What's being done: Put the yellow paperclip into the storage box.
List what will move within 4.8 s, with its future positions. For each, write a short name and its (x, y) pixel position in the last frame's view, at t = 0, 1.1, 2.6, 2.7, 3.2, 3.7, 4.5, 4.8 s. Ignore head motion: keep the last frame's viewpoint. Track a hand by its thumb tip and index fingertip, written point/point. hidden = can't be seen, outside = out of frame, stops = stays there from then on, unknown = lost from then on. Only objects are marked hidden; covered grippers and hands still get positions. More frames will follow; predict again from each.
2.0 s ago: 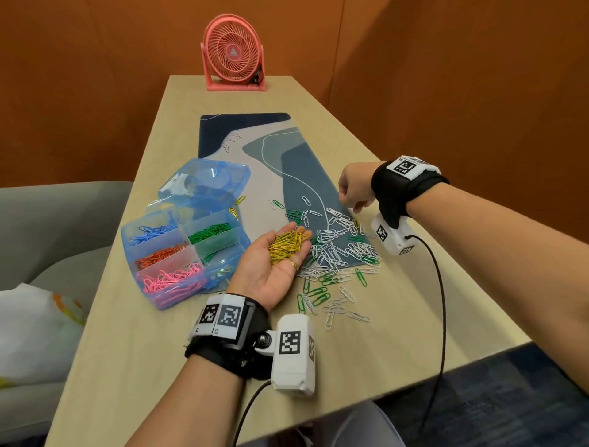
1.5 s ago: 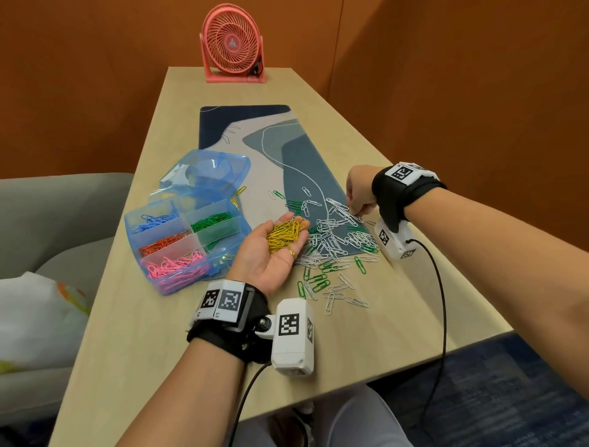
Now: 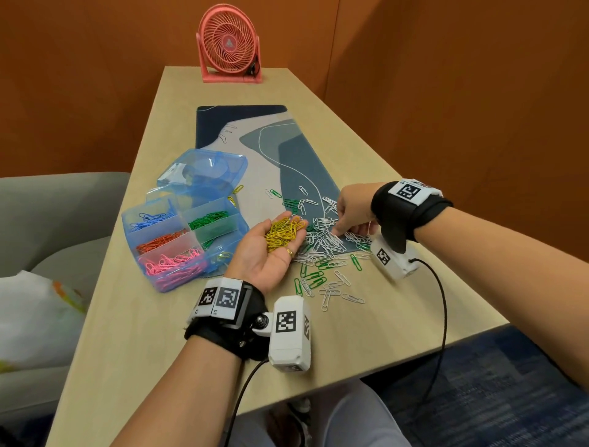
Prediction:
single yellow paperclip: (232, 200) (232, 200) (232, 200) (232, 200) (232, 200) (232, 200) (235, 201) (239, 190)
left hand: (272, 222)/(293, 218) (271, 222)/(292, 217) (270, 222)/(290, 217) (270, 223)/(290, 217) (267, 224)/(282, 218) (260, 225)/(275, 216) stops
right hand: (331, 233)/(346, 230) (346, 239)/(346, 232) (283, 210)/(280, 210) (279, 195)/(274, 198) (250, 187)/(236, 190) (247, 195)/(249, 196) (242, 202)/(245, 197) (250, 193)/(252, 192)

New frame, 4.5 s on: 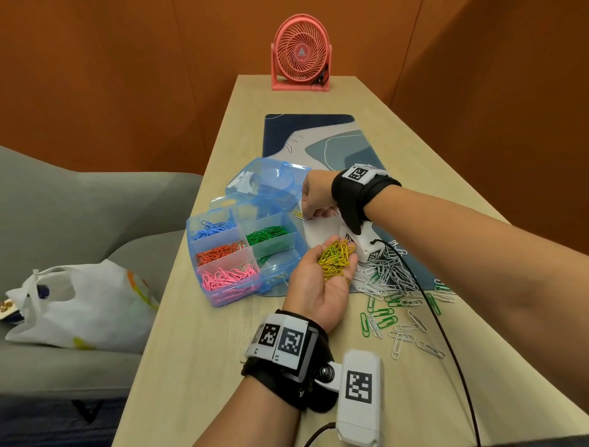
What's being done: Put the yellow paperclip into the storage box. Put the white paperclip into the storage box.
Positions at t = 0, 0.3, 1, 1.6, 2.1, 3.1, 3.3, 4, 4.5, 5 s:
bunch of yellow paperclips: (335, 258) (336, 257) (342, 263) (228, 237) (247, 246) (313, 289) stops
translucent blue storage box: (247, 242) (247, 242) (247, 242) (247, 242) (259, 246) (264, 249) (259, 248) (263, 241) (272, 231) (272, 238)
single yellow paperclip: (300, 217) (307, 206) hidden hidden hidden hidden hidden hidden hidden hidden
left hand: (324, 247)/(342, 239) (323, 247)/(342, 238) (323, 244)/(346, 237) (223, 213)/(243, 202) (251, 219)/(260, 220) (289, 223)/(294, 222) (300, 257)/(307, 257) (297, 275)/(321, 277) (296, 266)/(319, 265) (343, 239)/(365, 246)
right hand: (306, 218)/(310, 213) (316, 209)/(318, 209) (328, 214)/(330, 217) (286, 238)/(287, 236) (298, 253)/(285, 224) (305, 248)/(295, 226) (328, 239)/(318, 239) (383, 268)/(375, 258) (383, 257)/(378, 258) (365, 240)/(357, 232)

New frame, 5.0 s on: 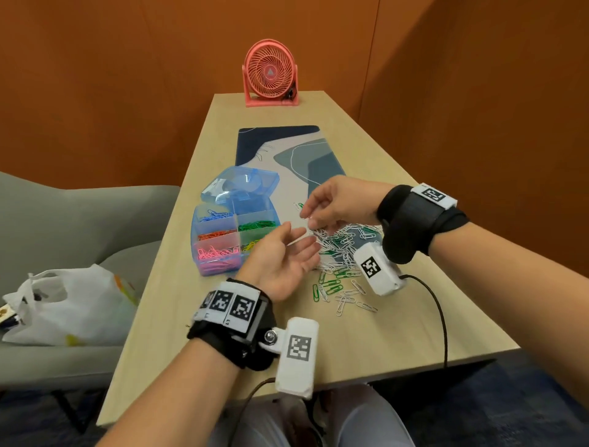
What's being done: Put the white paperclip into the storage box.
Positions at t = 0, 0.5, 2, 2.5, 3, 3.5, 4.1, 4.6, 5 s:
bunch of white paperclips: (337, 249) (294, 261) (292, 261) (290, 266) (290, 267) (301, 263) stops
left hand: (293, 224)/(312, 229) (289, 246)/(306, 242) (278, 250)/(301, 243) (271, 247)/(299, 247) (274, 247)/(301, 248) (288, 246)/(313, 242) (288, 247)/(312, 245) (294, 245)/(315, 242) (288, 250)/(310, 246)
right hand: (310, 223)/(305, 218) (316, 249)/(324, 242) (309, 232)/(307, 239) (329, 258)/(330, 250) (337, 240)/(337, 238) (337, 251)/(357, 248) (346, 256)/(351, 250) (312, 256)/(306, 251) (356, 254)/(347, 253)

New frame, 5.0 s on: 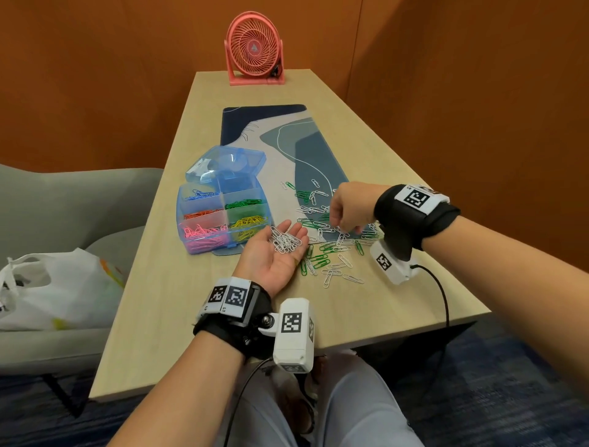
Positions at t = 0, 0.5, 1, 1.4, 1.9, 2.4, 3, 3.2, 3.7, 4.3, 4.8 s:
bunch of white paperclips: (285, 241) (285, 240) (287, 240) (286, 240) (288, 241) (276, 240) (278, 240) (276, 240) stops
left hand: (275, 227)/(297, 222) (273, 226)/(297, 221) (273, 225)/(298, 221) (274, 226)/(298, 222) (277, 224)/(299, 220) (263, 227)/(286, 222) (268, 226)/(289, 221) (265, 226)/(288, 219) (260, 228)/(284, 222) stops
right hand: (343, 229)/(334, 229) (344, 244)/(342, 238) (339, 233)/(336, 226) (336, 231)/(338, 230) (311, 223)/(306, 217) (325, 228)/(320, 229) (300, 214)/(298, 213) (302, 214)/(301, 219) (319, 220)/(320, 221) (313, 212)/(307, 216) (303, 217)/(291, 212)

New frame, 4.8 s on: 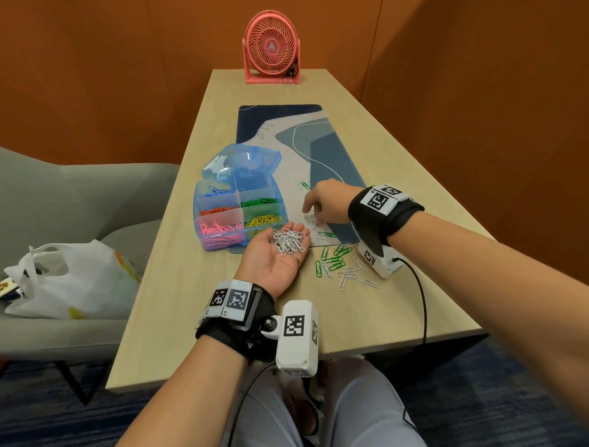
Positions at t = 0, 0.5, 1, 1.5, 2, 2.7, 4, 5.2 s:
bunch of white paperclips: (289, 241) (285, 243) (275, 246) (265, 246) (267, 247) (266, 247) (277, 252) (306, 252)
left hand: (274, 226)/(300, 221) (272, 227)/(297, 223) (263, 231)/(287, 225) (253, 233)/(275, 227) (255, 232)/(278, 227) (255, 235)/(277, 228) (267, 239)/(289, 232) (295, 239)/(313, 235)
right hand: (318, 217)/(306, 212) (321, 221)/(317, 220) (318, 236)/(319, 236) (299, 229)/(301, 231) (309, 226)/(306, 227) (297, 236)/(301, 237) (318, 269)/(325, 261) (345, 285)/(364, 267)

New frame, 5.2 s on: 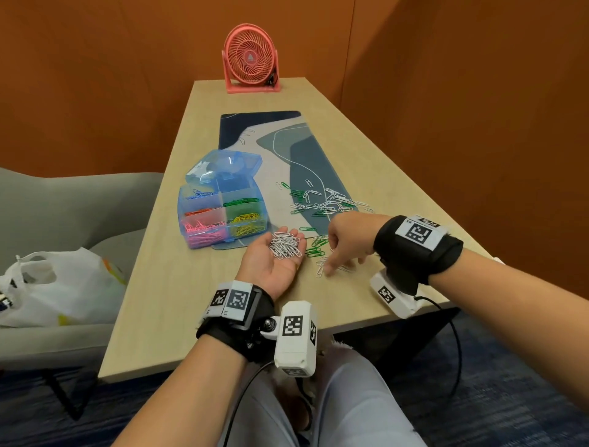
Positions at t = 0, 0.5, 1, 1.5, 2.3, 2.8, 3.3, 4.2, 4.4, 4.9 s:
right hand: (321, 272)/(339, 255) (334, 260)/(330, 254) (320, 261)/(319, 252) (322, 261)/(316, 256) (292, 242)/(282, 238) (347, 272)/(351, 269) (348, 262)/(345, 263) (339, 231)/(338, 232) (337, 235)/(338, 237) (338, 234)/(331, 238)

